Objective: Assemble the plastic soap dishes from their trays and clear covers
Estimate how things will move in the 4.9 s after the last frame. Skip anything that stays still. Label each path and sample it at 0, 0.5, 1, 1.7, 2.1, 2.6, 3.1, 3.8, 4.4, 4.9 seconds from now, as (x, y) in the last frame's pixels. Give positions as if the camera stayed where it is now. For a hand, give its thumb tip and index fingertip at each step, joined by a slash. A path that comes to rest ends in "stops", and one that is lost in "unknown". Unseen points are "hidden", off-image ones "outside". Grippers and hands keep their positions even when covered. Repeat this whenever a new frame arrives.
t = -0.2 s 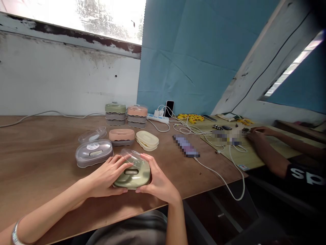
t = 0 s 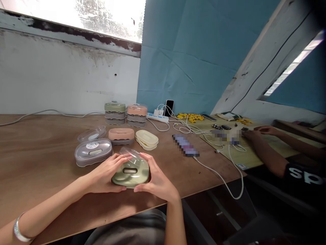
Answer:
clear cover with sticker: (134, 160) (134, 160) (135, 159) (141, 151) (140, 151) (137, 153) (132, 158) (134, 161) (143, 151) (166, 143)
left hand: (124, 186)/(134, 160) (124, 188)/(133, 157) (126, 188)/(133, 159) (123, 189)/(134, 160) (124, 194)/(136, 163) (125, 192)/(135, 162) (121, 200)/(135, 159) (119, 192)/(134, 162) (139, 185)/(143, 152) (154, 188)/(154, 161)
right hand: (134, 188)/(139, 155) (138, 168)/(140, 156) (139, 163)/(140, 157) (147, 156)/(146, 155) (147, 157)/(147, 153) (143, 158)/(143, 154) (137, 161)/(138, 156) (137, 167)/(139, 160) (151, 156)/(151, 154) (171, 153)/(170, 151)

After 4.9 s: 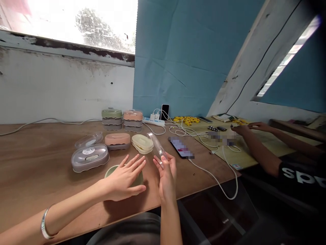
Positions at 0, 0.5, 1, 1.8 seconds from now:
green soap dish tray: (124, 177) (121, 182) (119, 182) (118, 180)
clear cover with sticker: (157, 146) (124, 175) (120, 175) (119, 175)
left hand: (147, 190)/(148, 164) (112, 181)/(119, 155) (114, 190)/(120, 157) (112, 191)/(122, 164)
right hand: (162, 156)/(162, 153) (136, 190)/(135, 175) (132, 185)/(131, 163) (127, 186)/(124, 168)

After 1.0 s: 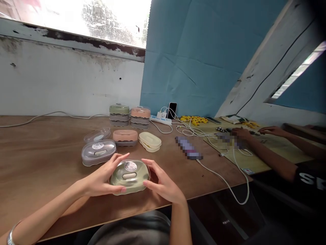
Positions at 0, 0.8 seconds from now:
left hand: (125, 186)/(131, 154) (122, 187)/(133, 161)
right hand: (143, 182)/(141, 161) (138, 183)/(134, 165)

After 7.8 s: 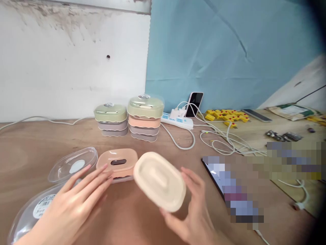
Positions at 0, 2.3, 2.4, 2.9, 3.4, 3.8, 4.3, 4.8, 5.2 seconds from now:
pink soap dish tray: (118, 163) (132, 238) (133, 238) (135, 230) (133, 224) (131, 227) stops
cream soap dish base: (159, 181) (135, 232) (133, 231) (135, 225) (134, 219) (132, 222) stops
clear cover with sticker: (73, 165) (73, 165) (73, 165) (73, 165) (73, 165) (73, 165) (73, 165) (76, 164) (101, 187)
left hand: (102, 195)/(114, 180) outside/(129, 228) outside/(129, 216) outside/(129, 201) outside/(123, 191) outside/(125, 194) outside/(121, 194) (82, 167)/(78, 172) (88, 169)/(98, 169)
right hand: (163, 207)/(177, 177) outside/(146, 204) outside/(146, 203) outside/(150, 201) outside/(150, 193) outside/(148, 191) outside/(147, 191) outside/(148, 190) outside/(150, 186)

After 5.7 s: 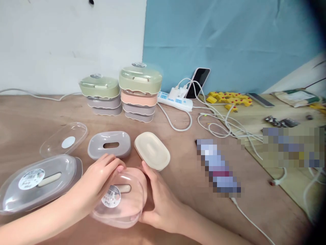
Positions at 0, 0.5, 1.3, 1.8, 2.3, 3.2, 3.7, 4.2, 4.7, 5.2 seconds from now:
pink soap dish tray: (122, 193) (123, 193) (122, 191) (121, 193) (133, 182) (165, 136) stops
cream soap dish base: (122, 189) hidden hidden hidden (133, 174) (163, 135) stops
clear cover with sticker: (116, 199) (117, 199) (121, 188) (120, 190) (138, 177) (168, 132) stops
lavender soap dish tray: (110, 146) (110, 146) (110, 146) (110, 146) (110, 146) (110, 146) (110, 146) (110, 146) (96, 149) (107, 164)
cream soap dish base: (152, 150) (152, 150) (152, 150) (152, 150) (152, 150) (152, 150) (145, 169) (127, 186) (129, 170) (121, 192)
left hand: (120, 164)/(125, 173) (113, 220)/(131, 184) (112, 208)/(135, 174) (115, 213)/(131, 174) unknown
right hand: (135, 218)/(143, 163) (134, 219)/(144, 161) (131, 222)/(141, 161) (130, 223)/(137, 165) (151, 211)/(164, 161) (162, 158)/(175, 137) (139, 188)/(137, 194) (131, 207)/(127, 209) (151, 179)/(141, 165) (140, 186)/(135, 168)

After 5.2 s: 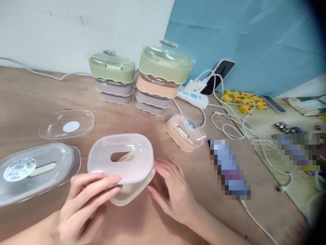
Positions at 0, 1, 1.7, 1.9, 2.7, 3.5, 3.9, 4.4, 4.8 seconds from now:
lavender soap dish tray: (121, 159) (134, 170) (136, 172) (137, 172) (139, 183) (138, 188) stops
cream soap dish base: (132, 187) (135, 168) (136, 170) (138, 171) (139, 180) (138, 185) stops
left hand: (98, 194)/(120, 186) (117, 188)/(117, 153) (117, 188)/(128, 165) (118, 189)/(129, 166) (111, 190)/(129, 190) (113, 200)/(132, 197) (116, 202)/(132, 198) (114, 200)/(130, 201) (116, 202)/(130, 202)
right hand: (155, 184)/(151, 166) (155, 185)/(156, 171) (157, 187)/(149, 181) (158, 188)/(148, 183) (152, 200)/(145, 200) (147, 213)/(145, 205) (148, 206)/(145, 197) (153, 205)/(145, 206) (150, 211)/(146, 205)

